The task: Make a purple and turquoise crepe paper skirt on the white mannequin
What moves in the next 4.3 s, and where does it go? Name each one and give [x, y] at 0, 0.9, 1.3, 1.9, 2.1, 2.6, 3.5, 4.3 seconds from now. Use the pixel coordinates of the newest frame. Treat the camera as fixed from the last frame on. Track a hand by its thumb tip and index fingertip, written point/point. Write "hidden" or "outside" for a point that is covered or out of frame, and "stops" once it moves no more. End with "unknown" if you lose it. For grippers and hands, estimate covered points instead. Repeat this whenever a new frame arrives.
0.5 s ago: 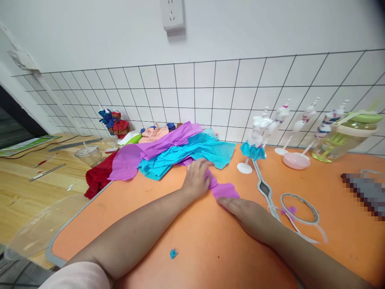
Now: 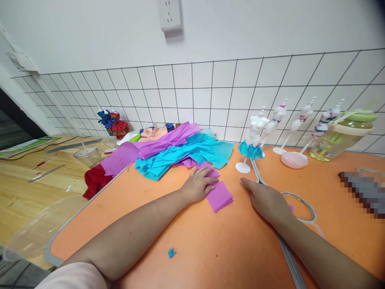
small purple crepe paper square: [220, 197] [216, 200] [216, 203] [225, 195] [223, 197] [220, 191] [224, 187] [225, 190]
purple crepe paper strip: [208, 169] [184, 160] [192, 163] [187, 164] stops
left hand: [215, 188]/[219, 181] [193, 166]/[190, 161] [194, 167]/[193, 162] [221, 208]/[221, 208] [222, 209]/[223, 199] [219, 203]/[219, 194] [221, 201]/[221, 202] [221, 199]/[222, 198]
right hand: [256, 191]/[243, 180] [226, 217]/[214, 208] [226, 212]/[219, 212] [232, 203]/[228, 204] [233, 200]/[231, 203] [235, 205]/[225, 205] [232, 199]/[228, 199] [233, 199]/[231, 200]

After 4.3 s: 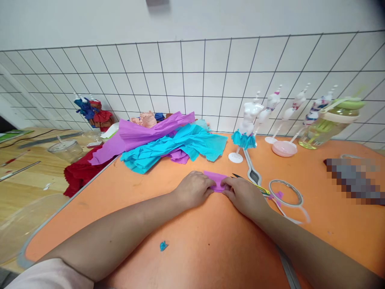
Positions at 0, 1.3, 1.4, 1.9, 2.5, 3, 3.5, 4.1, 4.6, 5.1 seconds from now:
small purple crepe paper square: [217, 181] [218, 184] [218, 186] [218, 189] [216, 186] [212, 182] [215, 177] [215, 181] [215, 184] [212, 179]
thin white tape roll: [285, 193] [285, 193] [285, 193] [285, 193] [285, 193] [285, 193] [285, 193] [285, 193] [274, 189] [263, 185]
left hand: [214, 190]/[214, 189] [213, 188]/[214, 187] [213, 188]/[213, 188] [213, 189]/[214, 190] [213, 182]/[211, 181] [215, 175]/[211, 178] [218, 186]/[215, 166] [216, 187]/[216, 189] [214, 185]/[215, 187] [214, 183]/[213, 181]
right hand: [225, 189]/[223, 191] [225, 188]/[224, 190] [225, 188]/[223, 192] [225, 188]/[224, 192] [228, 185]/[229, 189] [225, 186]/[225, 189] [229, 183]/[229, 185] [226, 188]/[225, 192] [249, 176]/[254, 179] unknown

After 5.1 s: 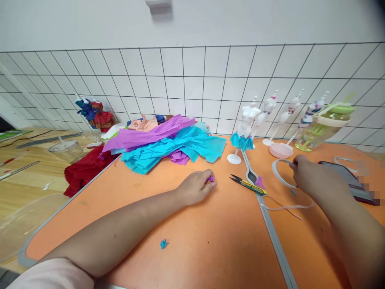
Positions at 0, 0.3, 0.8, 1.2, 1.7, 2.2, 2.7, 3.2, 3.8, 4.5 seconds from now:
small purple crepe paper square: [211, 179] [201, 170] [195, 170] stops
yellow and black thread snips: [248, 185] [248, 185] [248, 185] [248, 185] [248, 185] [248, 185] [248, 185] [248, 185] [237, 177] [246, 178]
thin white tape roll: [261, 185] [255, 183] [221, 188] [219, 179] [210, 172] [216, 178] [215, 182] [222, 187] [218, 182] [214, 173]
left hand: [214, 183]/[212, 181] [203, 173]/[204, 160] [218, 180]/[222, 180] [226, 201]/[222, 192] [218, 182]/[222, 171] [221, 187]/[223, 166] [223, 193]/[225, 173] [223, 203]/[233, 197] [220, 186]/[222, 191] [214, 175]/[219, 171]

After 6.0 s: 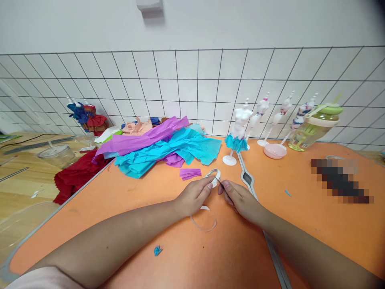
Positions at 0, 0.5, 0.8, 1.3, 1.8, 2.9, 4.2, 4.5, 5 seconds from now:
small purple crepe paper square: [190, 173] [190, 173] [190, 173] [190, 173] [190, 173] hidden [195, 173] [196, 174] [204, 181]
yellow and black thread snips: [224, 186] [225, 185] [235, 178] [226, 186] hidden [230, 186] [236, 182] [234, 185] [235, 186]
thin white tape roll: [212, 179] [213, 180] [210, 176] [201, 172] [222, 180] [296, 185] stops
left hand: [213, 185]/[219, 180] [213, 187]/[221, 181] [209, 182]/[214, 171] [199, 182]/[207, 163] [217, 199]/[227, 180] [210, 188]/[207, 184] [201, 178]/[203, 168] [197, 183]/[198, 175] [199, 185]/[197, 185]
right hand: [225, 181]/[221, 195] [225, 180]/[227, 193] [232, 177]/[235, 183] [228, 188]/[225, 185] [225, 188]/[222, 188] [234, 186]/[233, 190] [239, 181]/[241, 184] [237, 186]/[240, 188] [231, 187]/[230, 187]

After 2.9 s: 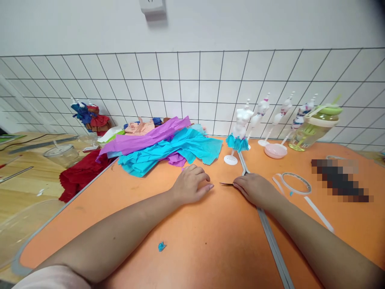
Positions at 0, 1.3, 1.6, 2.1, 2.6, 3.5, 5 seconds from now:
small purple crepe paper square: hidden [197, 172] [199, 173] [206, 180] [218, 192] stops
yellow and black thread snips: [232, 185] [237, 180] [235, 184] [236, 184] [243, 183] stops
left hand: [212, 186]/[209, 183] [203, 177]/[204, 167] [200, 182]/[200, 174] [202, 184]/[199, 183] [213, 196]/[214, 197] [214, 196]/[214, 198] [215, 195]/[216, 193]
right hand: [235, 185]/[235, 189] [240, 180]/[242, 183] [239, 184]/[241, 187] [232, 186]/[232, 186] [222, 198]/[222, 198] [224, 195]/[225, 200] [226, 193]/[228, 198]

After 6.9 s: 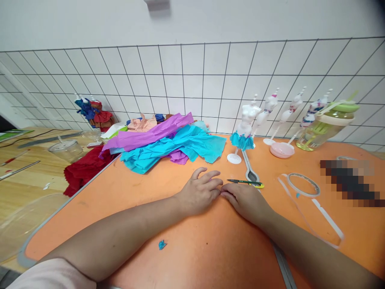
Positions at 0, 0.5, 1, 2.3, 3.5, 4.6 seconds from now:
small purple crepe paper square: [216, 184] [214, 190] [214, 191] [218, 182] [219, 182] [210, 200]
left hand: [218, 192]/[219, 194] [220, 190]/[219, 191] [220, 192]/[219, 193] [218, 185]/[217, 187] [221, 180]/[219, 184] [222, 193]/[216, 193]
right hand: [225, 191]/[225, 196] [231, 174]/[235, 181] [233, 177]/[235, 181] [220, 187]/[222, 191] [219, 184]/[221, 191] [223, 193]/[223, 195]

